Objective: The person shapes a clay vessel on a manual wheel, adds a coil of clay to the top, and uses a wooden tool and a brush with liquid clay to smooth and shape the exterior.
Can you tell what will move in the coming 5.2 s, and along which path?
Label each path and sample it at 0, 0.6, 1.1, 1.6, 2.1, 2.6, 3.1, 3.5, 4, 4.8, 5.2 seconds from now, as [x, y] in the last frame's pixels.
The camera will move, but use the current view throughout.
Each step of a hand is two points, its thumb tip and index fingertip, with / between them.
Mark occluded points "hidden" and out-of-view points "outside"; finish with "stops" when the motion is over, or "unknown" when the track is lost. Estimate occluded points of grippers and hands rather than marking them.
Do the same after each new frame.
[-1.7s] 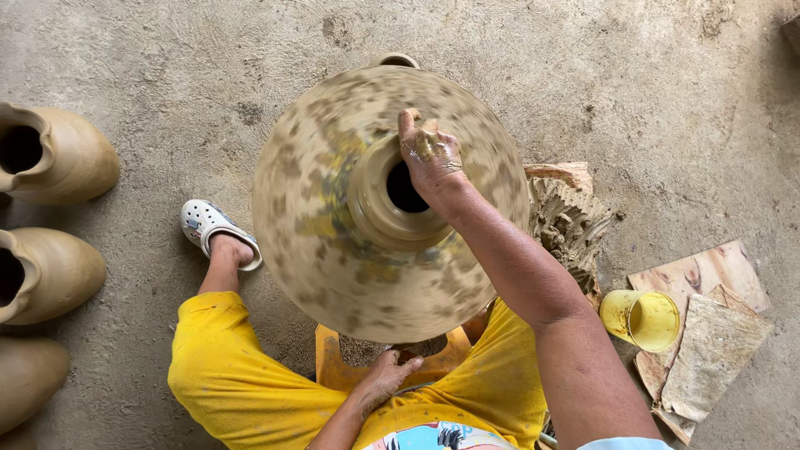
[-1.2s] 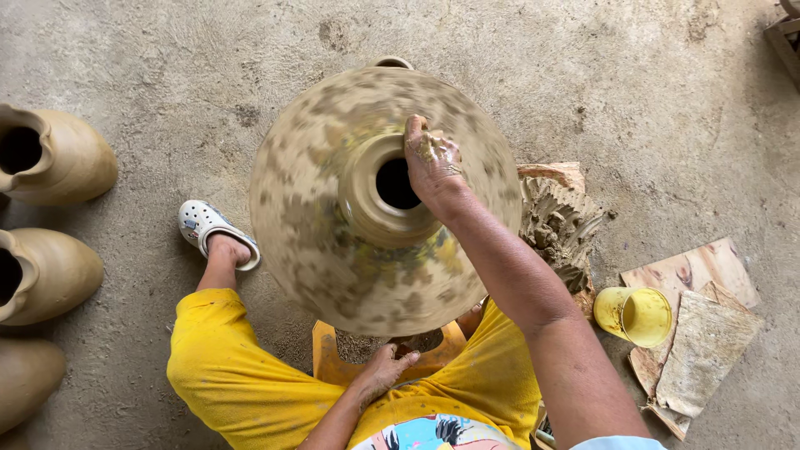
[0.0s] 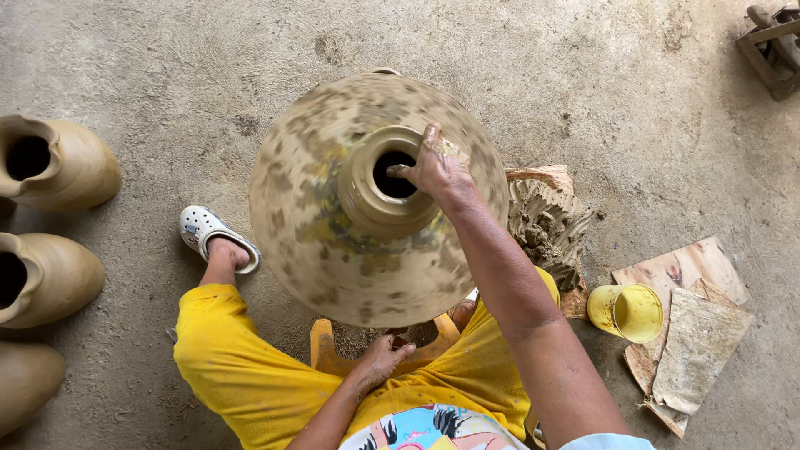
round clay-stained pottery wheel: [379, 200] [308, 166] stops
wet clay vessel with round rim: [391, 181] [301, 166] stops
small muddy pink rag: hidden [492, 294] [492, 294] [492, 294] [479, 287] [574, 313] [489, 323] hidden hidden hidden hidden
left hand: [414, 345]/[399, 339] [366, 355]/[361, 330] [366, 353]/[360, 328] [369, 352]/[362, 326] [365, 351]/[357, 324] [363, 349]/[354, 323] [362, 345]/[354, 317] [362, 344]/[353, 317] [367, 346]/[358, 318] [372, 352]/[363, 322] [372, 353]/[363, 323]
right hand: [391, 174]/[436, 122] [508, 340]/[503, 329] [473, 331]/[476, 338] [474, 386]/[491, 365] [477, 295]/[482, 284] [534, 309]/[536, 298] [486, 334]/[477, 314] [481, 318]/[476, 308] [477, 312]/[479, 312] [490, 301]/[495, 303] [481, 314]/[477, 313]

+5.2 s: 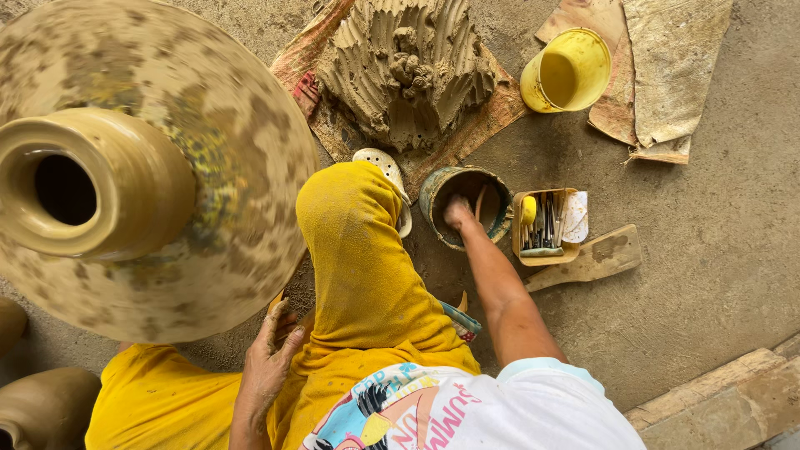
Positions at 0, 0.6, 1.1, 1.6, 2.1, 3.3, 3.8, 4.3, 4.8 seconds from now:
round clay-stained pottery wheel: [130, 170] [130, 170] [130, 170] [130, 170] [130, 170] [130, 170] [222, 179] [214, 164] [234, 168]
wet clay vessel with round rim: [90, 185] [90, 185] [90, 185] [90, 185] [90, 185] [90, 185] [90, 185] [90, 185] [145, 174]
long red wooden paddle: hidden hidden hidden hidden hidden [548, 67] outside outside [49, 86]
small muddy pink rag: hidden [486, 185] [534, 229] [536, 238] hidden hidden hidden hidden hidden
left hand: [299, 331]/[284, 303] [256, 332]/[233, 282] [509, 250]/[540, 224] [535, 257]/[554, 245] [570, 247]/[578, 231] [321, 207]/[277, 170] [125, 285]/[106, 291] [224, 291]/[213, 304] [101, 241]/[53, 270]
right hand: [446, 199]/[441, 201] [486, 189]/[488, 184] [505, 227]/[538, 199] [489, 245]/[487, 237] [477, 225]/[474, 213] [563, 25]/outside unknown

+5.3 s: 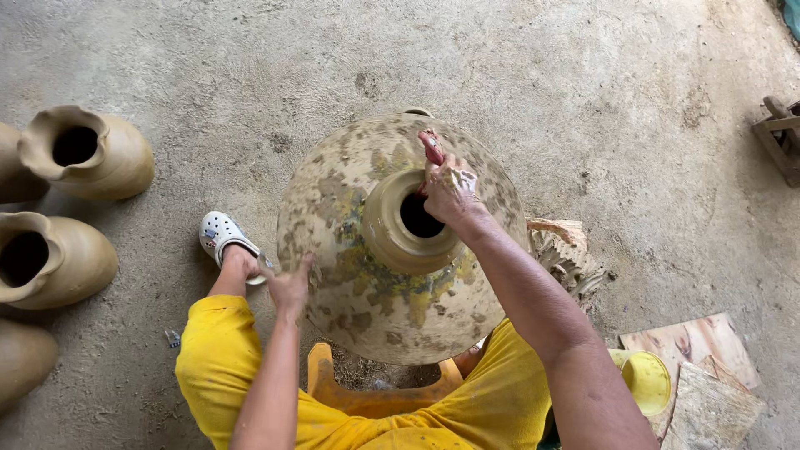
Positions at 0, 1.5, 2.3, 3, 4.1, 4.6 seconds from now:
left hand: [315, 257]/[261, 257] [318, 275]/[284, 278] [424, 383]/[418, 370] [427, 387]/[409, 374] [419, 397]/[418, 380] [299, 234]/[252, 231]
right hand: [437, 197]/[436, 159] [436, 194]/[435, 158] [433, 195]/[444, 173] [433, 193]/[442, 178] [432, 195]/[443, 177] [429, 193]/[435, 183]

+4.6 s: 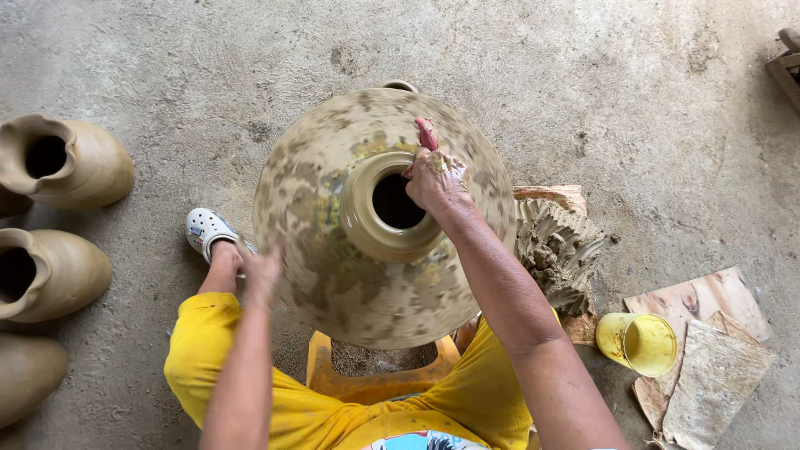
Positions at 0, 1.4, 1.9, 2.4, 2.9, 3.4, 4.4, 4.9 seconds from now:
left hand: [282, 232]/[234, 232] [329, 324]/[340, 339] [401, 359]/[404, 341] [260, 213]/[230, 206] [422, 382]/[420, 366] [377, 328]/[370, 307] [422, 384]/[415, 372] [421, 383]/[411, 377]

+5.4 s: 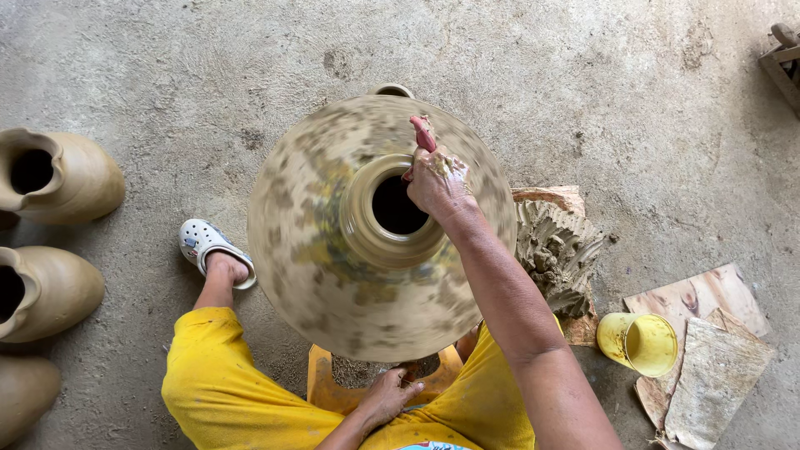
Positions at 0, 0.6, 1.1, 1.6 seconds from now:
left hand: [423, 385]/[411, 382] [420, 385]/[413, 362] [281, 205]/[269, 192] [334, 322]/[305, 323]
right hand: [416, 182]/[422, 168] [413, 183]/[422, 167] [410, 179]/[417, 141] [405, 177]/[415, 162]

